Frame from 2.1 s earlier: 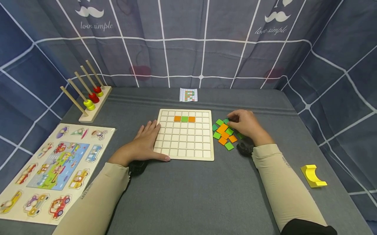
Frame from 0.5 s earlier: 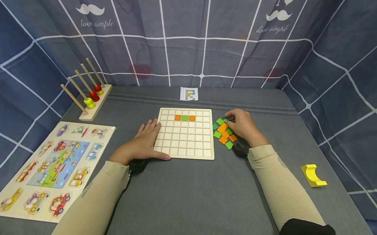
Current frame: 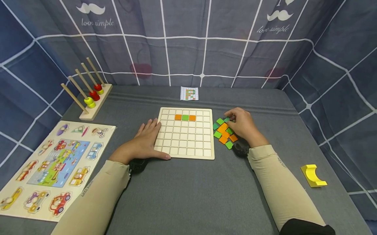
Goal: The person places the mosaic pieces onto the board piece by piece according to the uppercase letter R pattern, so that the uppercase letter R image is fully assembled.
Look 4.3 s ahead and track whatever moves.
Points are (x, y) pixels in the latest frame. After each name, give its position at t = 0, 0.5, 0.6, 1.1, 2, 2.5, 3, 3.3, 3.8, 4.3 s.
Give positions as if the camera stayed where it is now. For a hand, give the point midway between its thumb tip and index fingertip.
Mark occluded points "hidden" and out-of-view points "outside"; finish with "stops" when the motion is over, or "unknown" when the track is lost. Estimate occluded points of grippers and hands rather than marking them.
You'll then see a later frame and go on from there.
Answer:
dark green quarter-circle tile: (227, 120) (227, 120) (227, 121) (227, 121) (222, 119) (211, 118) (201, 118) stops
right hand: (226, 119) (226, 118) (226, 118) (227, 117) (220, 116) (209, 114) (198, 114) (196, 114) stops

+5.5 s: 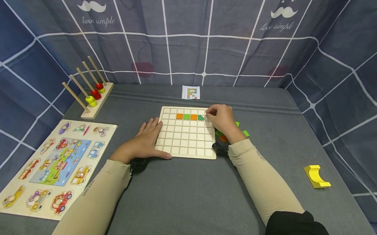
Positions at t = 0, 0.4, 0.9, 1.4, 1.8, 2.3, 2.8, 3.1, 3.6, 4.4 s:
right hand: (205, 114) (220, 114) (233, 118) (236, 120) (236, 121) stops

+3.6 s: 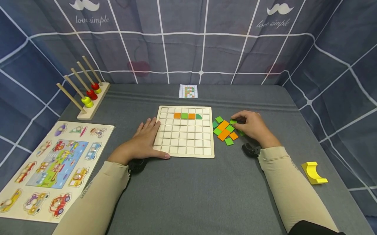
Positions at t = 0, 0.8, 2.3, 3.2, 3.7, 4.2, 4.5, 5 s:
light green square tile: (233, 122) (232, 121) (200, 120) stops
right hand: (233, 122) (232, 120) (199, 120) (196, 123) (197, 123) (197, 123) (199, 121) (209, 119)

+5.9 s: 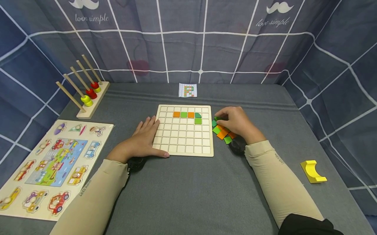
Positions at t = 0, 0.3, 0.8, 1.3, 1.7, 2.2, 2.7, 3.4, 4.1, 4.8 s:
dark green quarter-circle tile: (214, 123) (214, 123) (214, 123) (214, 124) (214, 124) (216, 124) (216, 125) (209, 123) (195, 127) (197, 128)
right hand: (215, 119) (214, 121) (213, 123) (212, 123) (213, 123) (216, 124) (217, 123) (209, 122) (195, 126) (198, 129)

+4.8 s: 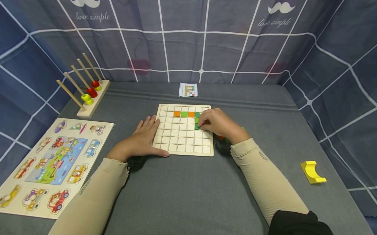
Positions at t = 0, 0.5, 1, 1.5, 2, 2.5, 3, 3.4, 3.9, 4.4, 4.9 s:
right hand: (198, 128) (197, 128) (197, 128) (198, 126) (207, 122) (220, 120) (225, 122) stops

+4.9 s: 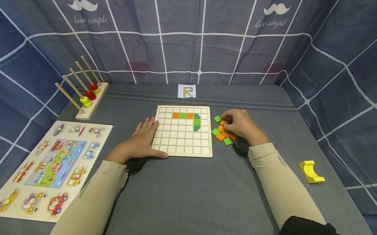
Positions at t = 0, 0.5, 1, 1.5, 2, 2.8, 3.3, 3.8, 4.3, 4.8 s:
orange square tile: (223, 123) (224, 122) (224, 122) (224, 122) (212, 124) (191, 127) stops
right hand: (223, 122) (223, 122) (224, 122) (223, 121) (211, 124) (189, 127) (187, 128) (187, 128) (199, 124) (219, 123)

